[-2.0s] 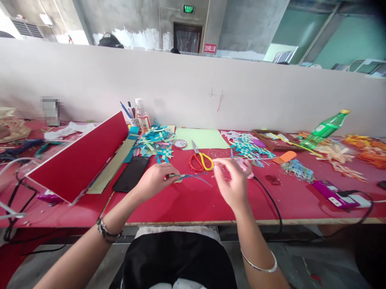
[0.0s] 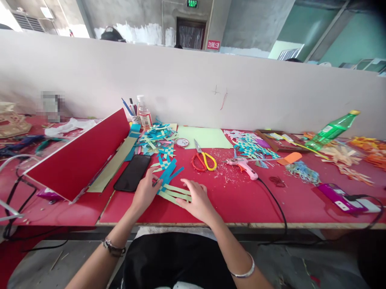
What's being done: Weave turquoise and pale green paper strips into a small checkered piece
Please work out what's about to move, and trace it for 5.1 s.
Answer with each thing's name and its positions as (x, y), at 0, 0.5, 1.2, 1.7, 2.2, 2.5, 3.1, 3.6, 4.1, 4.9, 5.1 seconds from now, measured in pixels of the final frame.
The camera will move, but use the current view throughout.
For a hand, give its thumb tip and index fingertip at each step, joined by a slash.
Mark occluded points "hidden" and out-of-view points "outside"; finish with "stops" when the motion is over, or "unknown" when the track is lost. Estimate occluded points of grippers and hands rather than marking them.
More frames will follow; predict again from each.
woven turquoise and pale green paper strips: (168, 186) (182, 178) (183, 198) (184, 192) (184, 194) (185, 194) (187, 193) (189, 193) (188, 193) (185, 193) (185, 193)
pink hot glue gun: (242, 165) (242, 165) (242, 165) (242, 165) (242, 165) (242, 165) (242, 165) (242, 165) (244, 164) (217, 177) (212, 180)
left hand: (161, 180)/(159, 169) (177, 177)/(175, 161) (176, 198)/(179, 191) (182, 198)/(182, 193) (180, 199)/(181, 195) (180, 199)/(184, 189) (179, 199)/(187, 191) (190, 196)/(186, 187) (184, 187)/(184, 188) (180, 182)/(182, 181) (180, 182)/(182, 181)
right hand: (178, 199)/(181, 181) (188, 183)/(186, 188) (188, 191)/(189, 194) (195, 196)/(191, 188) (195, 210)/(193, 189) unknown

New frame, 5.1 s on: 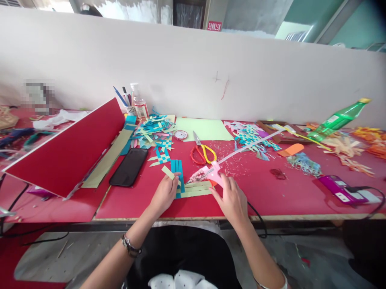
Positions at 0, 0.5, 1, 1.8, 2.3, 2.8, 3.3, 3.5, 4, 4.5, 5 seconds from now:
pink hot glue gun: (212, 174) (207, 175) (211, 175) (226, 175) (235, 174) (249, 165) (240, 160) stops
left hand: (178, 176)/(181, 175) (177, 177)/(181, 175) (178, 176)/(181, 175) (177, 177)/(181, 176) (177, 177)/(181, 176) (177, 177)/(181, 176) (179, 179)/(182, 180) (179, 184)/(181, 185) (178, 190)/(182, 187) stops
right hand: (212, 187)/(220, 175) (211, 188)/(214, 176) (217, 187)/(219, 177) (233, 188)/(235, 178) (242, 187)/(244, 177) (252, 177)/(257, 166) (242, 168)/(244, 161) (243, 167)/(243, 159) (188, 202)/(187, 185) (190, 200)/(191, 186) (203, 193)/(200, 185)

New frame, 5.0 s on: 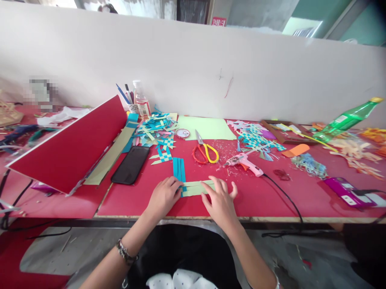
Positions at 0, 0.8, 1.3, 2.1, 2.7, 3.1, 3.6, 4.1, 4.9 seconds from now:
woven turquoise and pale green paper strips: (185, 186) (186, 187) (186, 186) (183, 176) (184, 177) (185, 185) stops
pink hot glue gun: (245, 161) (245, 161) (245, 161) (243, 161) (244, 161) (244, 162) (229, 173) (211, 183) (213, 183)
left hand: (180, 189)/(183, 186) (180, 189)/(183, 186) (180, 189)/(182, 186) (197, 194)/(197, 188) (193, 188)/(192, 189) (179, 186)/(178, 189) (176, 184)/(175, 188) (172, 183)/(172, 188) (172, 183)/(172, 188)
right hand: (205, 192)/(202, 184) (188, 197)/(188, 185) (214, 192)/(216, 185) (248, 173)/(254, 165) (246, 170)/(251, 162) (242, 168)/(247, 164) (224, 186)/(234, 173) (208, 196)/(216, 183) (214, 194)/(217, 185)

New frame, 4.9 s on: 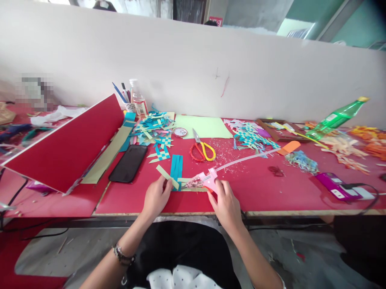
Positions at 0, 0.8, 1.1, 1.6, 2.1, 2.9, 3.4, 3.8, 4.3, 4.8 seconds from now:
pink hot glue gun: (209, 180) (217, 180) (220, 180) (228, 180) (237, 181) (241, 154) (240, 159) stops
left hand: (170, 181)/(170, 186) (170, 181)/(170, 186) (170, 181)/(170, 187) (171, 181)/(170, 187) (171, 181)/(170, 187) (177, 190)/(176, 188) (174, 190)/(179, 190) (174, 189)/(179, 190) (174, 189)/(179, 190) (173, 187)/(176, 183)
right hand: (211, 191)/(213, 182) (221, 191)/(222, 182) (224, 192)/(226, 183) (233, 193)/(233, 183) (243, 193)/(243, 183) (238, 160)/(244, 157) (194, 200)/(191, 188) (190, 202)/(189, 191) (206, 200)/(203, 190) (222, 196)/(219, 192)

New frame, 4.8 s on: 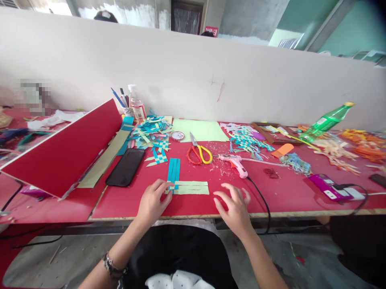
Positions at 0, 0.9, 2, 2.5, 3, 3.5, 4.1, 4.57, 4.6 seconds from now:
woven turquoise and pale green paper strips: (179, 185) (172, 185) (170, 188) stops
pink hot glue gun: (236, 161) (236, 161) (236, 161) (231, 159) (241, 157) (199, 171) (192, 173) stops
left hand: (170, 190)/(173, 186) (159, 183)/(163, 179) (174, 184)/(164, 181) (162, 174)/(156, 184) (159, 173)/(155, 188) (156, 173)/(158, 187) stops
right hand: (218, 198)/(216, 195) (189, 171)/(183, 166) (179, 171)/(174, 169) (225, 161)/(229, 156) (242, 165)/(244, 161) (195, 183)/(204, 172) (192, 184)/(197, 173) (196, 183)/(199, 173) (196, 183)/(199, 173)

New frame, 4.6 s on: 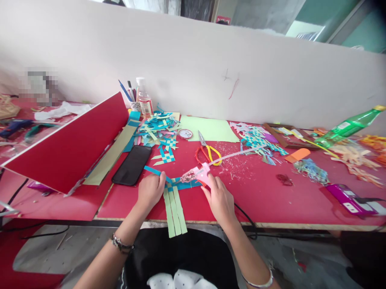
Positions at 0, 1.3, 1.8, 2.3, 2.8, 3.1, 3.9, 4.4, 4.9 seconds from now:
pink hot glue gun: (201, 174) (215, 173) (222, 172) (227, 173) (232, 173) (250, 168) (250, 172) stops
right hand: (204, 186)/(208, 175) (220, 185)/(222, 175) (227, 185)/(228, 174) (231, 185)/(233, 175) (237, 185)/(239, 175) (243, 180)/(255, 171) (249, 182)/(256, 174) stops

